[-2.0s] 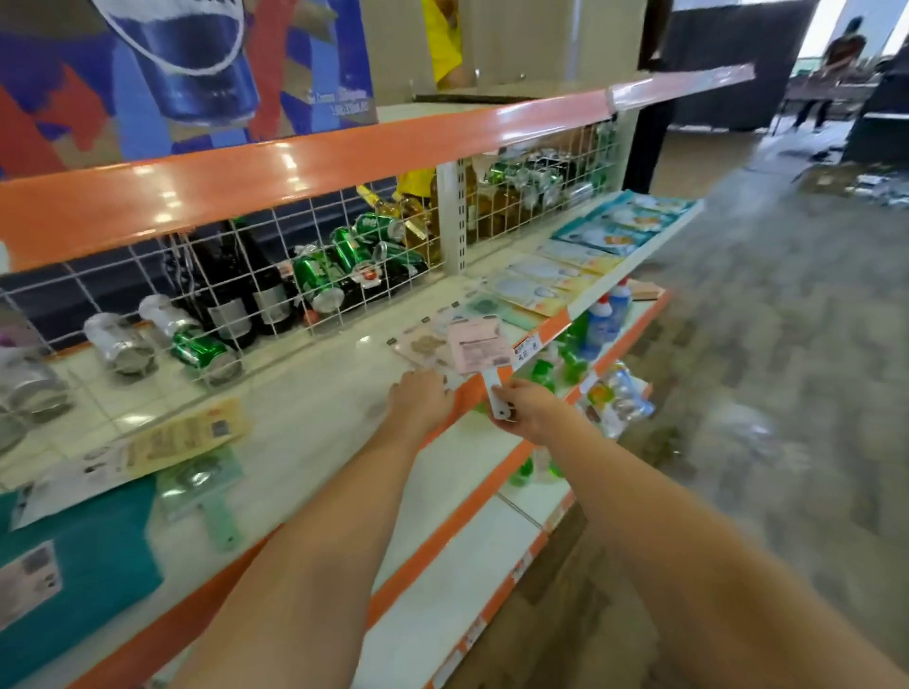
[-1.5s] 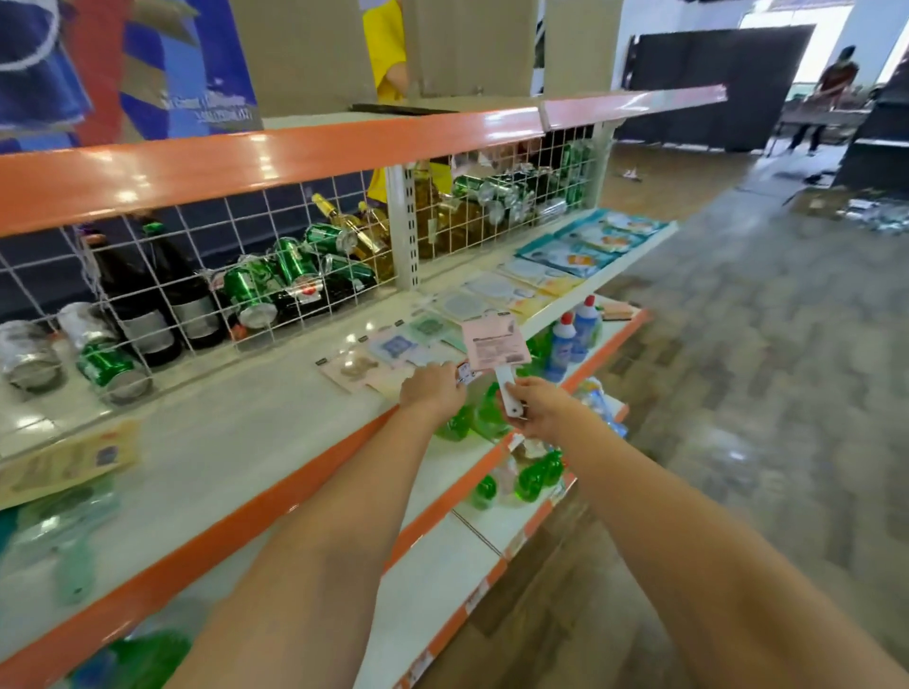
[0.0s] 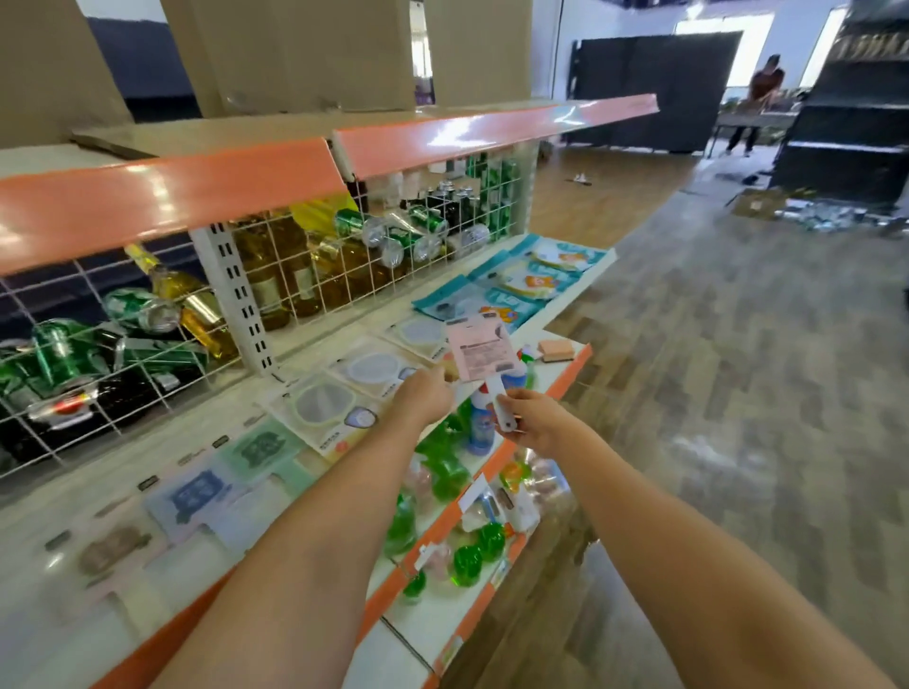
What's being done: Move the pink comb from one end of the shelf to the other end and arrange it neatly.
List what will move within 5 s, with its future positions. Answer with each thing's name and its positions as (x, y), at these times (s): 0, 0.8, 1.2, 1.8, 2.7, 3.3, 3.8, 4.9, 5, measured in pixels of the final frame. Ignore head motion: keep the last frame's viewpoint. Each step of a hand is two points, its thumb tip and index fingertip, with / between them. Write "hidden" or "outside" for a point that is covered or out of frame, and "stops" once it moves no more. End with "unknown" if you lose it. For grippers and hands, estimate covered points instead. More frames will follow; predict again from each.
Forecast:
pink packaged comb with pale blue handle: (483, 358) (446, 369) (425, 369) (417, 356) (424, 361) (325, 409) (264, 432) (276, 438) (278, 437)
left hand: (441, 381)/(441, 375) (420, 378)/(424, 373) (407, 375)/(409, 372) (388, 349)/(407, 364) (396, 361)/(399, 355) (291, 413)/(294, 412) (234, 439)/(240, 442) (235, 457)/(231, 461) (235, 460)/(236, 466)
right hand: (496, 398)/(494, 399) (461, 410)/(461, 409) (436, 417)/(446, 403) (425, 408)/(426, 397) (441, 411)/(432, 405) (387, 442)/(376, 440) (352, 406)/(346, 402) (323, 384)/(307, 384) (323, 386)/(306, 388)

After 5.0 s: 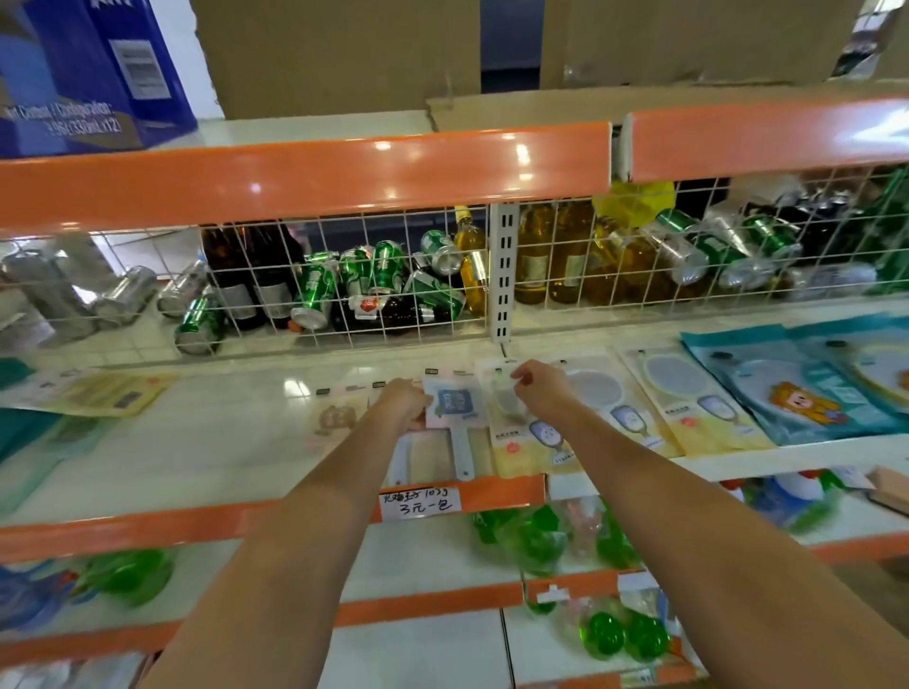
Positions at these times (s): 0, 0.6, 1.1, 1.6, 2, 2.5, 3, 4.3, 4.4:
left hand: (430, 404)/(430, 409) (425, 399)/(422, 410) (430, 409)/(423, 412) (422, 402)/(421, 403) (423, 407)/(424, 409) (414, 382)/(403, 376) (335, 423)/(313, 408) outside outside
right hand: (527, 382)/(514, 374) (522, 383)/(508, 372) (492, 404)/(490, 393) (490, 400)/(496, 401) (487, 401)/(492, 405) (491, 384)/(486, 371) (404, 409)/(394, 384) (26, 440)/(44, 427) (14, 433)/(27, 422)

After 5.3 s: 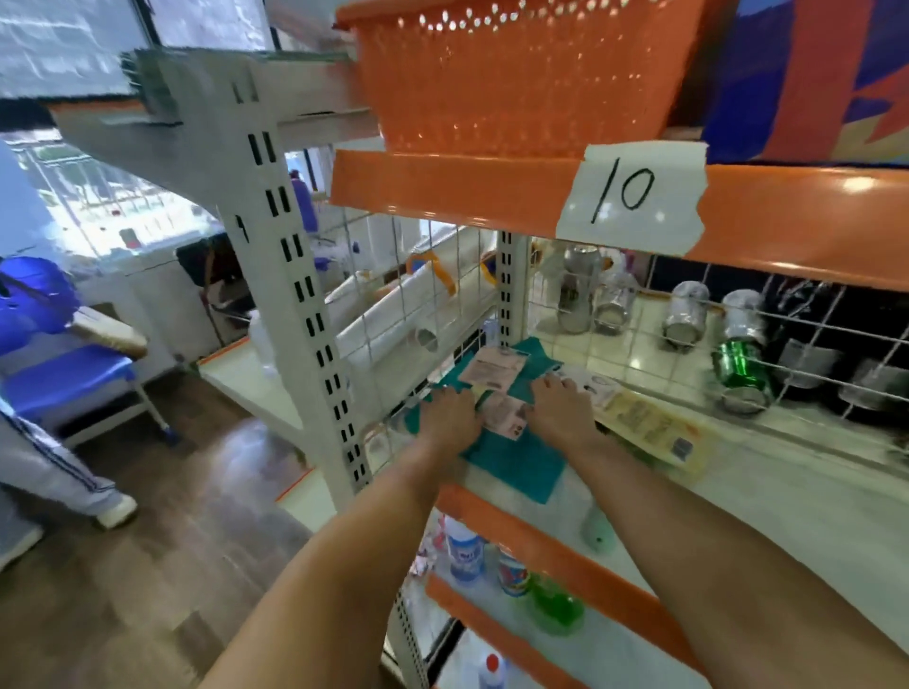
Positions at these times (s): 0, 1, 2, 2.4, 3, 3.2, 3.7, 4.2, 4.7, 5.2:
pink packaged comb with cream handle: (490, 372) (497, 376) (571, 368) (679, 422) outside outside hidden hidden hidden hidden
left hand: (477, 408)/(461, 398) (490, 393)/(476, 400) (570, 396)/(569, 399) (662, 464)/(662, 462) outside outside unknown
right hand: (523, 401)/(534, 386) (557, 384)/(562, 368) (653, 427)/(662, 418) (759, 519)/(788, 507) outside outside unknown

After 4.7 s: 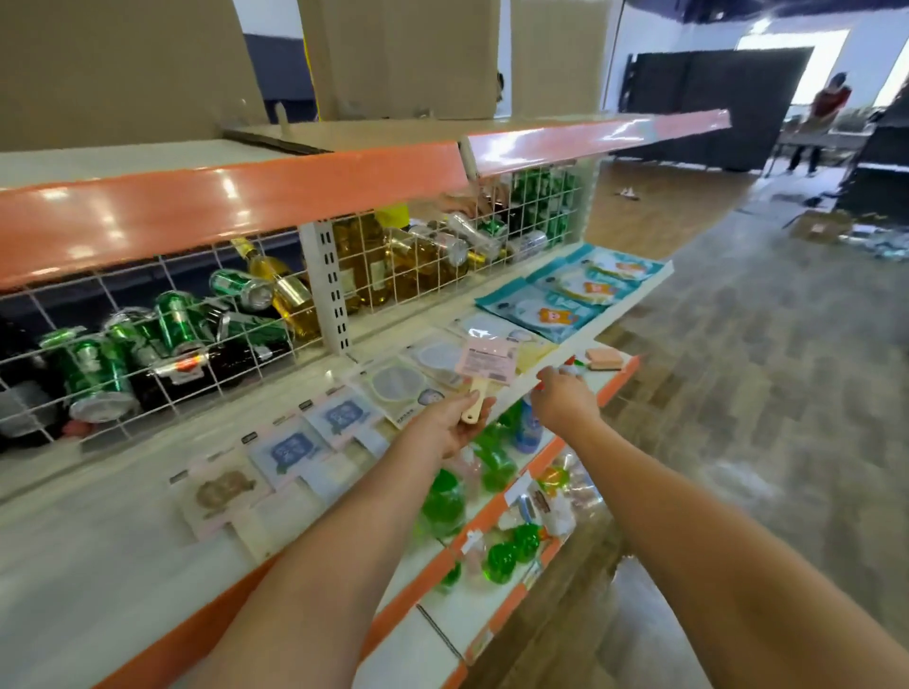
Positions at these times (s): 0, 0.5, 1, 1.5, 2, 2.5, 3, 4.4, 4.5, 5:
pink packaged comb with cream handle: (486, 368) (480, 357) (477, 332) (477, 341) (442, 377) (378, 398) (314, 418) (292, 444) stops
left hand: (481, 398)/(486, 397) (471, 385)/(472, 383) (474, 378)/(476, 384) (463, 397)/(449, 379) (405, 411)/(390, 398) (301, 470)/(296, 464) (231, 468)/(215, 463) (235, 461)/(241, 466) (235, 462)/(241, 467) (239, 463)/(238, 474)
right hand: (539, 385)/(543, 377) (511, 357)/(510, 352) (448, 330)/(464, 346) (465, 346)/(466, 347) (456, 355)/(455, 356) unknown

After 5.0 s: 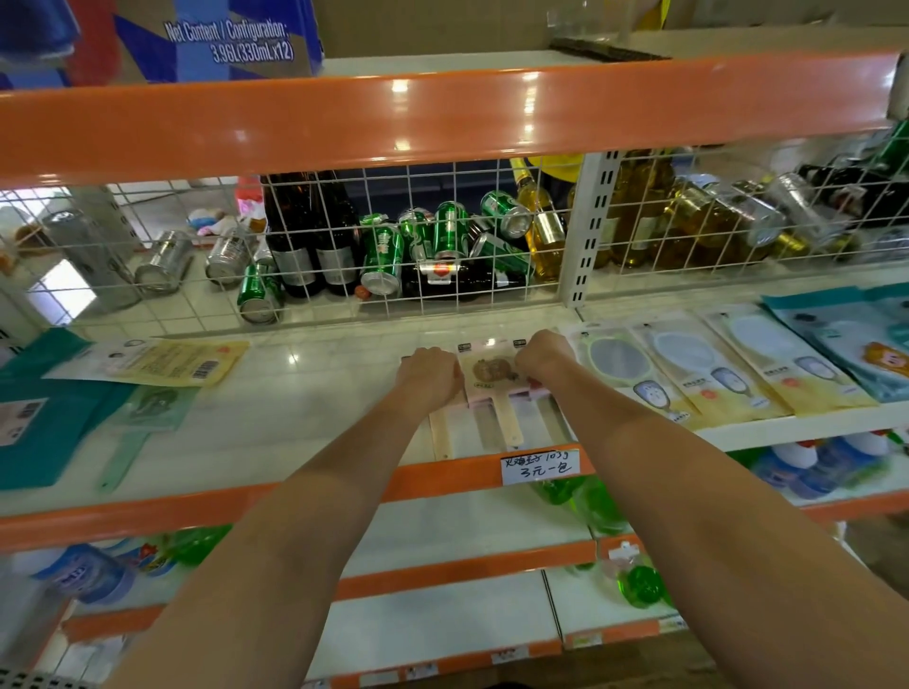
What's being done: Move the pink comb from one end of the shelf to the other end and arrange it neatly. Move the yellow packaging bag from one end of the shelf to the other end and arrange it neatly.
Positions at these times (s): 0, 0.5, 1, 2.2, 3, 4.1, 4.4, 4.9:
yellow and white packaging bag with round mirror: (151, 361) (151, 361) (151, 361) (151, 361) (151, 361) (130, 346) (112, 334) (192, 342)
left hand: (451, 370)/(447, 378) (457, 371)/(445, 382) (445, 367)/(438, 361) (97, 483)/(70, 464) (78, 409)/(58, 386) (49, 387)/(58, 379) (72, 383)/(84, 365) (151, 372)/(165, 353)
right hand: (524, 357)/(526, 367) (525, 364)/(524, 361) (501, 358)/(505, 351) (145, 441)/(148, 415) (137, 389)/(138, 365) (134, 345)/(143, 342) (135, 344)/(145, 337) (200, 337)/(214, 338)

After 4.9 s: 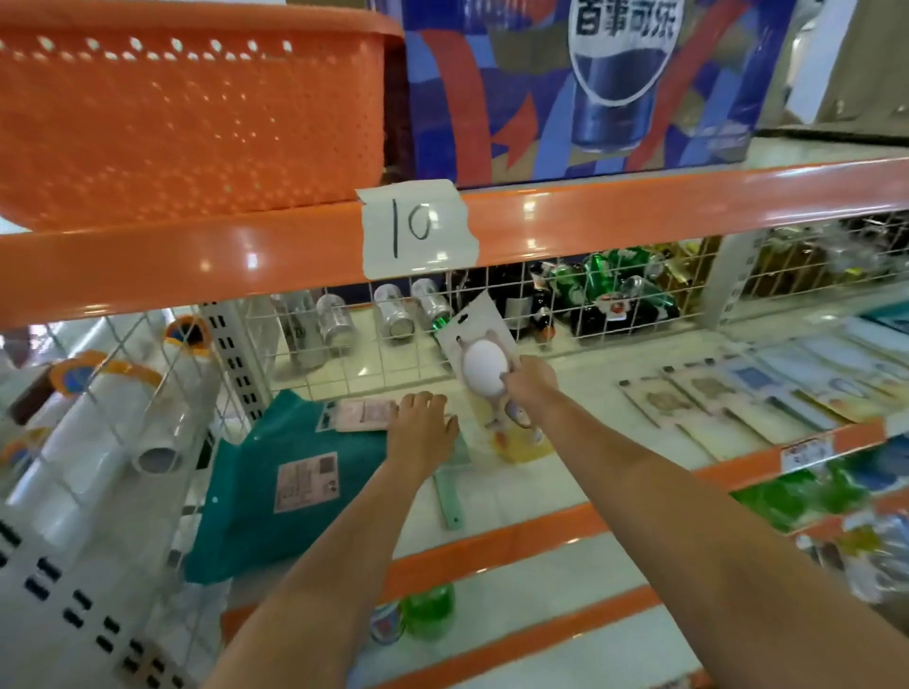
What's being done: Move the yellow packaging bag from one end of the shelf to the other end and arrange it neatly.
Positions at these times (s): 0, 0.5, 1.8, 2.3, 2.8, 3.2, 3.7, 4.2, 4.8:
yellow and white packaging bag with round mirror: (494, 379) (636, 400) outside outside outside outside outside outside outside
left hand: (452, 411)/(442, 396) (588, 399)/(575, 375) outside outside outside outside outside outside outside
right hand: (507, 373)/(508, 374) (644, 388)/(656, 386) outside outside outside outside outside outside outside

